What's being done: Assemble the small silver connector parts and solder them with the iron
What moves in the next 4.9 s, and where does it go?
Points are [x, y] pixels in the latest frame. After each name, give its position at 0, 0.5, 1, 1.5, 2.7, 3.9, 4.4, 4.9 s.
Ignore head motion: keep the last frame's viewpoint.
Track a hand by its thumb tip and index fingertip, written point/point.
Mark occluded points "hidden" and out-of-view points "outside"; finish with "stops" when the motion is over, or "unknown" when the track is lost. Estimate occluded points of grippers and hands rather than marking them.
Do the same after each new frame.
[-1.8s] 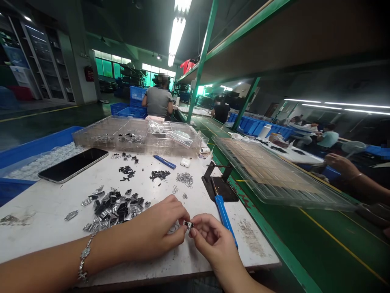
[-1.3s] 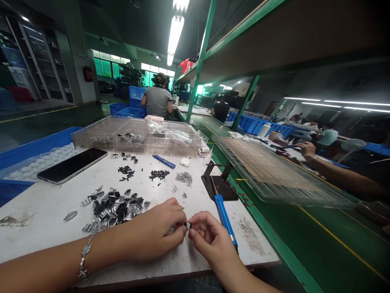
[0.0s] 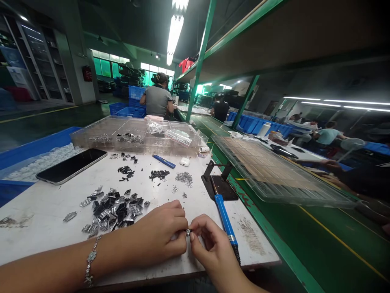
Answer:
left hand: [183, 234]/[182, 244] [186, 230]/[182, 237] [182, 232]/[178, 241] [185, 226]/[181, 241] [187, 223]/[182, 243] unknown
right hand: [191, 234]/[191, 232] [192, 225]/[192, 223] [189, 232]/[192, 227] [191, 226]/[190, 223] [192, 231]/[190, 224] [192, 230]/[193, 227] [193, 235]/[193, 234] [195, 236]/[196, 233]

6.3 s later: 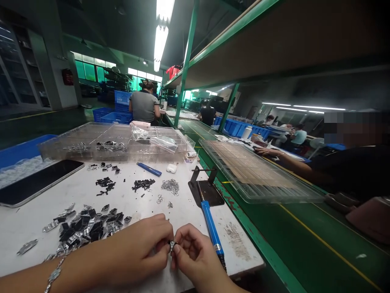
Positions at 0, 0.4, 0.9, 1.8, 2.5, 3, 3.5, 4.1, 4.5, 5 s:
small silver and black connector: [172, 245] [171, 250] [173, 248] [173, 247] [173, 249] [175, 250] [173, 248] [173, 250] stops
left hand: [165, 247]/[165, 256] [166, 255]/[169, 267] [166, 256]/[165, 265] [172, 255]/[175, 264] [172, 256]/[171, 269] [171, 256]/[175, 269] [169, 253]/[172, 269] [169, 257]/[172, 269] [170, 260]/[171, 274] [174, 255]/[175, 271]
right hand: [172, 244]/[176, 245] [170, 252]/[174, 248] [171, 251]/[175, 249] [175, 249]/[173, 244] [173, 254]/[178, 247] [180, 252]/[177, 246] [179, 252]/[177, 246] [178, 251]/[178, 248] [182, 255]/[181, 255] [181, 253]/[181, 252]

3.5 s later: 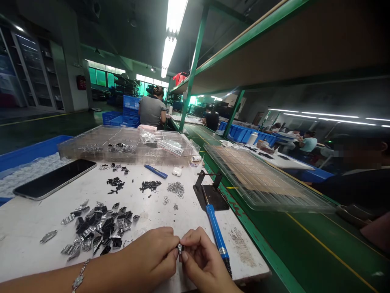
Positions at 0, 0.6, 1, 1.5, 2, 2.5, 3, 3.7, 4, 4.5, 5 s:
left hand: [176, 252]/[179, 267] [176, 257]/[179, 267] [177, 259]/[178, 273] [181, 254]/[182, 270] [179, 257]/[179, 269] [180, 259]/[180, 269] [179, 256]/[180, 267] [176, 255]/[178, 266] [173, 260]/[177, 267] [176, 256]/[176, 267] [176, 253]/[176, 265]
right hand: [186, 251]/[184, 246] [186, 250]/[185, 248] [189, 254]/[188, 255] [188, 252]/[187, 252] [187, 253]/[188, 253] [187, 253]/[189, 255] [186, 249]/[187, 249] [186, 250]/[186, 248] [186, 251]/[186, 248] [185, 250]/[186, 246] [187, 247]/[183, 245]

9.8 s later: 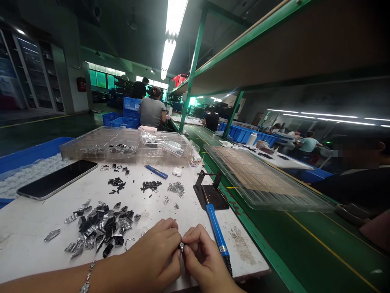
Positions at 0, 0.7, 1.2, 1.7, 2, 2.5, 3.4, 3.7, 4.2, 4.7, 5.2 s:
left hand: [178, 251]/[184, 260] [178, 250]/[183, 252] [179, 249]/[180, 256] [179, 246]/[180, 255] [179, 247]/[181, 254] [178, 249]/[180, 256] [179, 244]/[178, 258] [178, 246]/[179, 255] [176, 246]/[176, 253] [177, 246]/[176, 256] [175, 254]/[179, 258]

